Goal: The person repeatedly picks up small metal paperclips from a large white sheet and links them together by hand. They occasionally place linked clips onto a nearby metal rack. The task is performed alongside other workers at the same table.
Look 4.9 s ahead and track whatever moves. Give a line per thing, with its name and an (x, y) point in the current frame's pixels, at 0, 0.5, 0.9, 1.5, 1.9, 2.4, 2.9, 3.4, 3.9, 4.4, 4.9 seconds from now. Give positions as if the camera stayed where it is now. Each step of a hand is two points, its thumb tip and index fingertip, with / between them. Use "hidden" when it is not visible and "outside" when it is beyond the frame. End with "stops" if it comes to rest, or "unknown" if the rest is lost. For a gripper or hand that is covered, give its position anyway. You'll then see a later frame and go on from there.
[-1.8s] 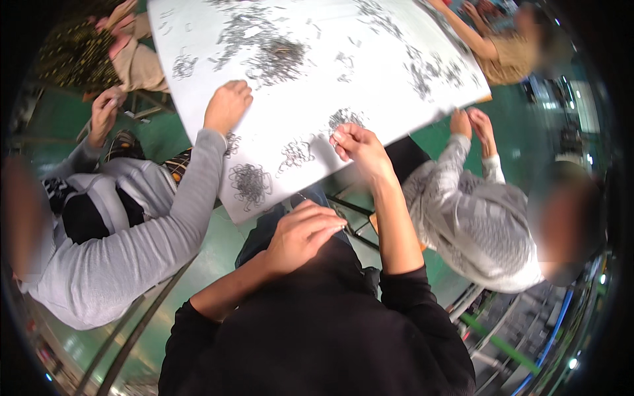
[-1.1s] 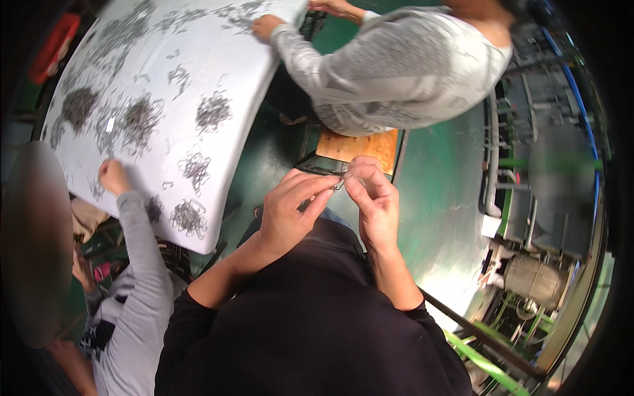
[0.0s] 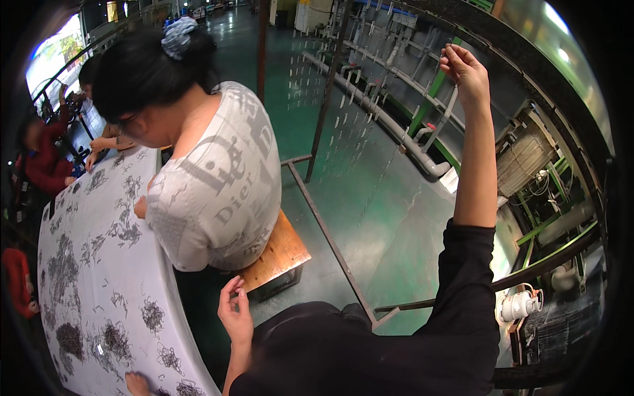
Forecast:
chain of linked metal clips: (441, 53) (440, 27) (425, 20) (441, 21) (378, 167) (352, 182) (351, 187) (354, 198) (286, 268) (211, 328) (195, 343)
left hand: (241, 290)/(237, 278) (249, 277)/(247, 267) (252, 277)/(252, 268) (251, 282)/(250, 274) (235, 313)/(233, 307) (238, 321)/(237, 315) (238, 324)/(238, 318) (213, 339)/(211, 335) (135, 308)/(132, 308) (137, 307)/(133, 305) (157, 327)/(156, 324)
right hand: (448, 46)/(445, 46) (442, 19)/(443, 20) (430, 11)/(429, 11) (439, 19)/(445, 21) (378, 159)/(380, 158) (349, 179)/(353, 177) (351, 184)/(353, 183) (352, 197)/(355, 195) (284, 269)/(288, 267) (215, 326)/(213, 321) (194, 345)/(195, 340)

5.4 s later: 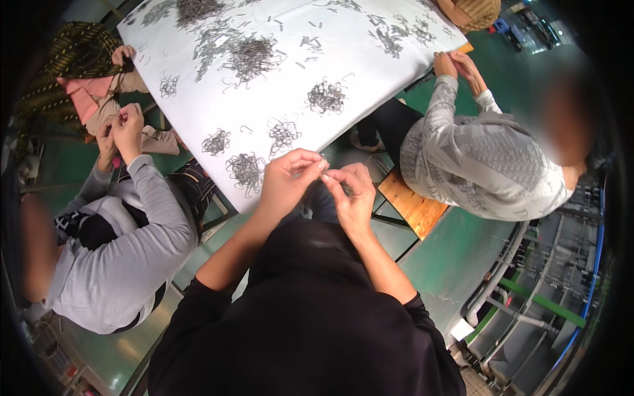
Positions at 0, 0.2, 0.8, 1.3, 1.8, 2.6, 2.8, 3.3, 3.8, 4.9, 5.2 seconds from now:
chain of linked metal clips: (321, 178) (321, 175) (323, 168) (322, 172) (327, 179) (335, 153) (333, 152) (331, 157) (327, 157) (337, 150) (336, 155)
bent wire hook: hidden hidden (282, 61) (294, 99) (332, 172) hidden hidden hidden hidden hidden hidden
small metal clip: hidden hidden hidden hidden hidden (303, 68) (296, 64) (331, 142) (329, 148) hidden hidden
left hand: (320, 163)/(322, 161) (318, 170)/(319, 164) (320, 173)/(320, 166) (319, 175)/(316, 169) (324, 182)/(322, 176) (301, 70)/(298, 67) (296, 66)/(292, 64) (326, 142)/(328, 139) (323, 152)/(325, 146) (334, 156)/(333, 150) (333, 160)/(331, 154)
right hand: (326, 178)/(330, 174) (323, 181)/(326, 175) (287, 62)/(287, 63) (297, 100)/(298, 102) (334, 173)/(335, 173) (342, 163)/(345, 159) (340, 164)/(343, 160) unknown

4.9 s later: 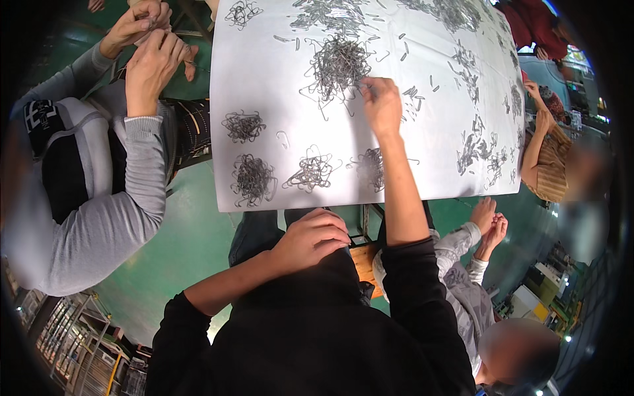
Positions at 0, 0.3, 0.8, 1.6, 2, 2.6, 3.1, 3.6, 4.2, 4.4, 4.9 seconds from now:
chain of linked metal clips: (349, 245) (344, 248) (341, 254) (339, 259) (346, 260) (372, 246) (366, 236) (336, 236) (327, 247) stops
bunch of wire hooks: (327, 91) (330, 94) (316, 106) stops
bent wire hook: hidden hidden (379, 96) (349, 258) (353, 259) hidden hidden hidden hidden hidden hidden
small metal clip: hidden hidden hidden hidden hidden hidden hidden (384, 135) (336, 245) (331, 248) hidden
left hand: (342, 246)/(346, 242) (338, 249)/(341, 244) (334, 256)/(337, 251) (331, 258)/(338, 257) (339, 258)/(346, 256) (392, 124)/(394, 119) (376, 111)/(374, 107) (383, 139)/(382, 131) (332, 246)/(339, 241) (322, 245)/(327, 245) (319, 244)/(324, 241)
right hand: (362, 89)/(360, 83) (318, 113)/(322, 90) (383, 100)/(382, 98) (354, 259)/(355, 257) (351, 264)/(354, 262) (371, 258)/(377, 260) (365, 248)/(371, 248) (338, 248)/(344, 249) (323, 246)/(330, 246) (336, 242)/(342, 238) (345, 119)/(344, 116)

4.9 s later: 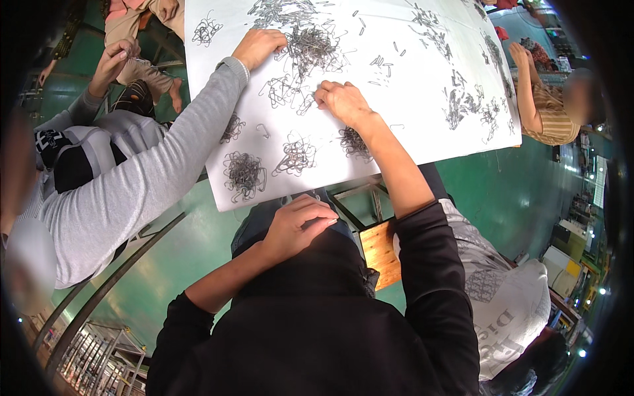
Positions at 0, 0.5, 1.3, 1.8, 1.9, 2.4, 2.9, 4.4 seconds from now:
chain of linked metal clips: (337, 220) (338, 215) (353, 208) (351, 199) (347, 199) (338, 209) (344, 207) (365, 217)
bent wire hook: (316, 97) (363, 188) hidden hidden hidden hidden hidden hidden
small metal clip: hidden hidden hidden (361, 90) (356, 113) (350, 198) hidden hidden
left hand: (329, 221)/(333, 216) (330, 215)/(337, 211) (358, 114)/(360, 104) (359, 92)/(356, 89) (355, 114)/(353, 112) (343, 199)/(347, 195) (336, 208)/(342, 204) (356, 215)/(365, 210)
right hand: (324, 103)/(322, 101) (362, 193)/(359, 189) (354, 219)/(360, 218) (352, 213)/(357, 212) (349, 211)/(353, 210) (335, 211)/(341, 208) (348, 154)/(349, 149) (376, 216)/(377, 214)

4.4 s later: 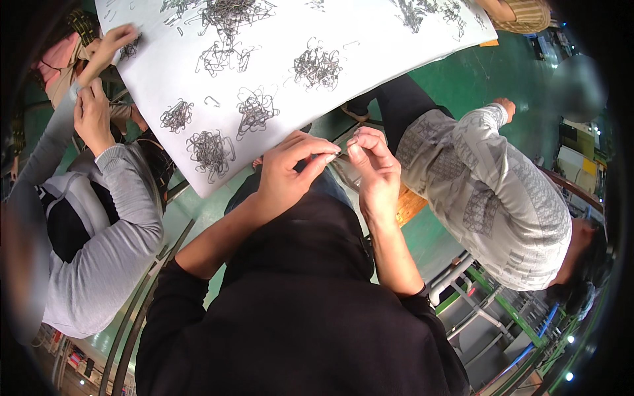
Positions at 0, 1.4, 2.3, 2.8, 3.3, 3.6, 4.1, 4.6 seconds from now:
chain of linked metal clips: (337, 154) (326, 136) (301, 159) (311, 159) (316, 156) (321, 153) (336, 132) (339, 124)
small metal clip: hidden outside (305, 152) hidden hidden hidden hidden hidden
bent wire hook: hidden hidden hidden (250, 54) (273, 45) (330, 129) (344, 131) hidden
left hand: (327, 156)/(334, 147) outside (296, 152)/(300, 147) (304, 162)/(305, 158) (307, 159)/(308, 155) (313, 156)/(317, 149) (329, 135)/(332, 116) (302, 2)/outside
right hand: (348, 150)/(350, 147) (342, 155)/(338, 155) (308, 163)/(316, 153) (263, 55)/(263, 53) (275, 51)/(276, 53) (332, 135)/(330, 133) (345, 132)/(350, 131) (344, 142)/(350, 139)

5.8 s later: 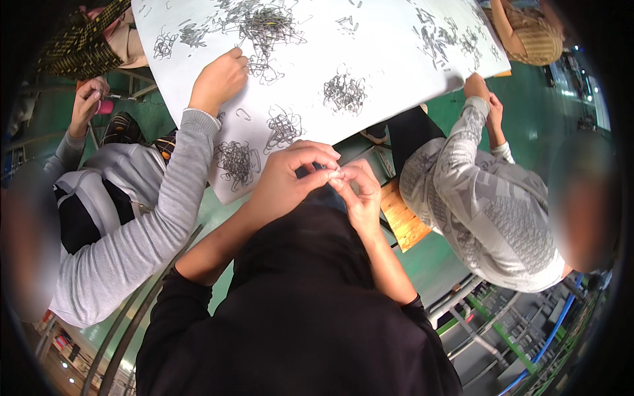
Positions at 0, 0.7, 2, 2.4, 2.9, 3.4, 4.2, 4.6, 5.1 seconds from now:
chain of linked metal clips: (331, 178) (338, 174) (369, 160) (378, 152) (356, 165) (331, 175) (342, 173) (341, 171) (360, 173)
small metal clip: hidden hidden hidden (342, 6) (360, 119) (338, 166) hidden hidden hidden
bent wire hook: hidden hidden hidden hidden hidden hidden hidden (332, 98) (374, 165)
left hand: (331, 173)/(334, 167) (329, 177)/(333, 172) (347, 42)/(350, 34) (336, 5)/(336, 3) (356, 121)/(356, 117) (331, 169)/(334, 164) (336, 177)/(336, 173) (335, 174)/(337, 168) (353, 177)/(357, 170)
right hand: (331, 179)/(334, 171) (301, 70)/(300, 69) (375, 176)/(380, 173) (380, 172)/(384, 166) (368, 172)/(366, 170) (333, 177)/(343, 169) (298, 62)/(299, 59) (338, 98)/(336, 96) (370, 175)/(371, 172)

